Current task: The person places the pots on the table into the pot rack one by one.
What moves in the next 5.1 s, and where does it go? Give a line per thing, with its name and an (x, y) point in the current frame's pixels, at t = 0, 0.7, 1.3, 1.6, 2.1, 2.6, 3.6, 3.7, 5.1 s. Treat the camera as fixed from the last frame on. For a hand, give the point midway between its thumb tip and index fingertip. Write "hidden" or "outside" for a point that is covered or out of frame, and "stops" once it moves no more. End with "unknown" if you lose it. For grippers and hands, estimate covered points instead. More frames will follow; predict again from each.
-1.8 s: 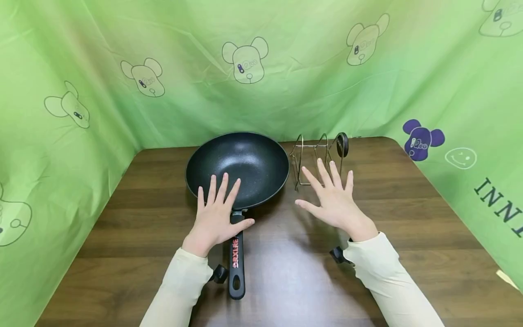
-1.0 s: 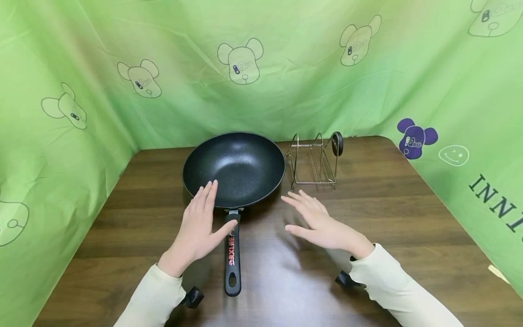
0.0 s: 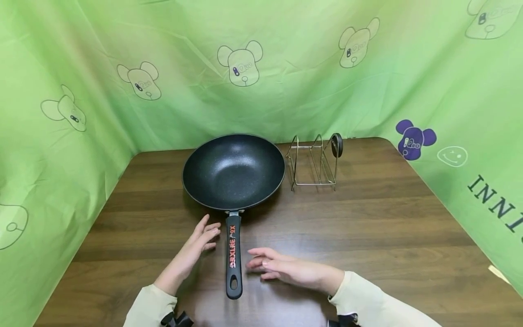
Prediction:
black wok with long handle: (234, 173) (234, 173) (234, 173) (234, 172) (234, 172) (234, 171) (234, 156) (234, 155) (230, 120)
left hand: (226, 222) (248, 220) (261, 217) (257, 217) (254, 217) (253, 219) (259, 207) (259, 206) (267, 193)
right hand: (269, 256) (242, 268) (239, 262) (238, 262) (240, 260) (240, 262) (248, 253) (249, 252) (267, 236)

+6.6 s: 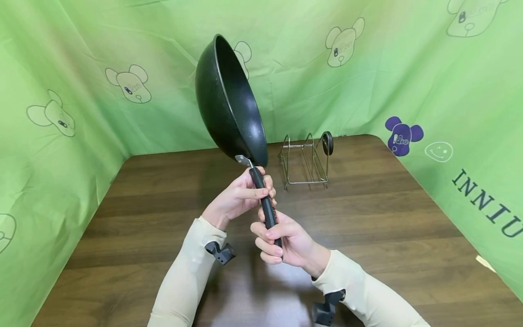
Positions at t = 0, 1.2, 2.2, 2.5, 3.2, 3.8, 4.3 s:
black wok with long handle: (231, 103) (250, 81) (293, 74) (311, 74) (318, 79) (319, 90) (323, 97)
left hand: (279, 184) (304, 177) (332, 180) (341, 182) (347, 183) (350, 188) (350, 190)
right hand: (280, 229) (303, 222) (324, 221) (333, 223) (342, 221) (347, 224) (349, 227)

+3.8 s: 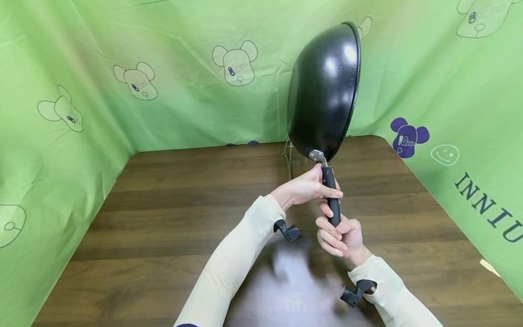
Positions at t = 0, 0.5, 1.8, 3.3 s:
black wok with long handle: (324, 91) (328, 98) (319, 123) (328, 127)
left hand: (352, 189) (353, 191) (348, 205) (348, 199)
right hand: (349, 226) (350, 228) (346, 237) (338, 232)

